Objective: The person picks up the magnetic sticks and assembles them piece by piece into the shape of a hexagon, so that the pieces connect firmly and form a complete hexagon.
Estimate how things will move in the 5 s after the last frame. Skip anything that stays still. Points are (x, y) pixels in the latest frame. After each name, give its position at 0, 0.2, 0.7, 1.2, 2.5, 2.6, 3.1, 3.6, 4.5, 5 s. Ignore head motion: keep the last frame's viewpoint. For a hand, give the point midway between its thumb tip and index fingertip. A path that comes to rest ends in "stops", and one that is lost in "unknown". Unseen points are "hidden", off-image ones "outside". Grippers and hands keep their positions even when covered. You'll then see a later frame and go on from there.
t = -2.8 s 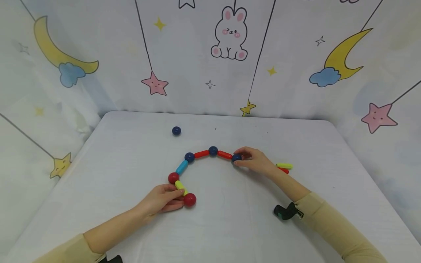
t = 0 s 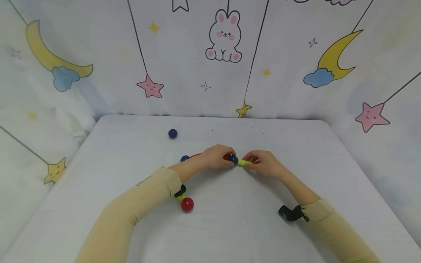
chain of magnetic sticks and balls: (185, 159) (185, 158) (180, 160) (168, 162) (151, 166) stops
yellow-green magnetic stick: (245, 163) (245, 163) (241, 163) (230, 163) (217, 166) (217, 165) (215, 164) (215, 163) (217, 161) (219, 160)
dark blue magnetic ball: (173, 134) (173, 134) (173, 134) (173, 134) (171, 133) (173, 135) (206, 142) (226, 158) (228, 162) (229, 163)
left hand: (236, 161) (237, 161) (237, 164) (225, 163) (209, 164) (209, 164) (210, 164) (211, 163) (218, 162) (226, 163)
right hand: (246, 164) (246, 164) (241, 164) (229, 154) (173, 134) (174, 135) (207, 142) (227, 158) (229, 163) (235, 162)

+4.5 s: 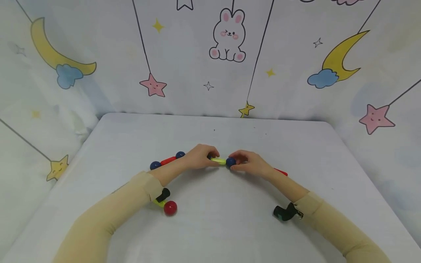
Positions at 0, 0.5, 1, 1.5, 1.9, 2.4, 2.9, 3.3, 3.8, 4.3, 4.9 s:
chain of magnetic sticks and balls: (155, 166) (156, 167) (156, 167) (159, 165) (162, 163) (162, 163) (162, 163) (162, 162) (161, 163) (161, 163) (164, 167)
yellow-green magnetic stick: (219, 161) (222, 160) (221, 160) (224, 158) (226, 157) (226, 154) (225, 154) (224, 155) (222, 156) stops
red magnetic stick: (281, 172) (279, 172) (278, 171) (250, 166) (247, 164) (245, 164) (244, 162) (244, 161) (244, 162) (243, 161) (241, 171)
left hand: (220, 162) (229, 163) (229, 163) (231, 161) (232, 160) (232, 156) (231, 156) (231, 157) (219, 168) (182, 206) (192, 206)
right hand: (232, 163) (237, 162) (278, 174) (250, 169) (246, 167) (245, 167) (243, 166) (244, 164) (244, 164) (243, 164) (240, 164)

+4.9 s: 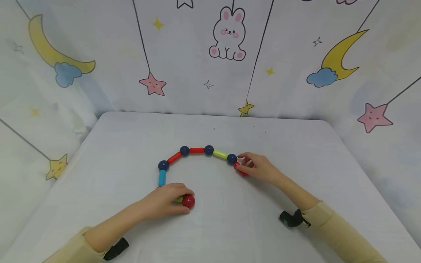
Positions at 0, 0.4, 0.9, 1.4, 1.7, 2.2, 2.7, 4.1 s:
chain of magnetic sticks and balls: (164, 166) (166, 168) (167, 169) (172, 172) (173, 172) (174, 173) (174, 173) (189, 166)
yellow-green magnetic stick: (220, 155) (221, 154) (221, 158) (222, 161) (223, 162) (223, 161) (224, 162) (235, 160)
dark blue magnetic ball: (232, 159) (233, 157) (231, 166) hidden hidden hidden hidden (244, 169)
red magnetic stick: (241, 169) (242, 169) (229, 179) (223, 185) (223, 184) (224, 183) (222, 185) (237, 180)
left hand: (193, 204) (200, 204) (205, 202) (217, 196) (219, 195) (219, 190) (191, 160) (195, 162)
right hand: (240, 163) (241, 168) (231, 177) (226, 184) (226, 184) (226, 185) (218, 193) (240, 164)

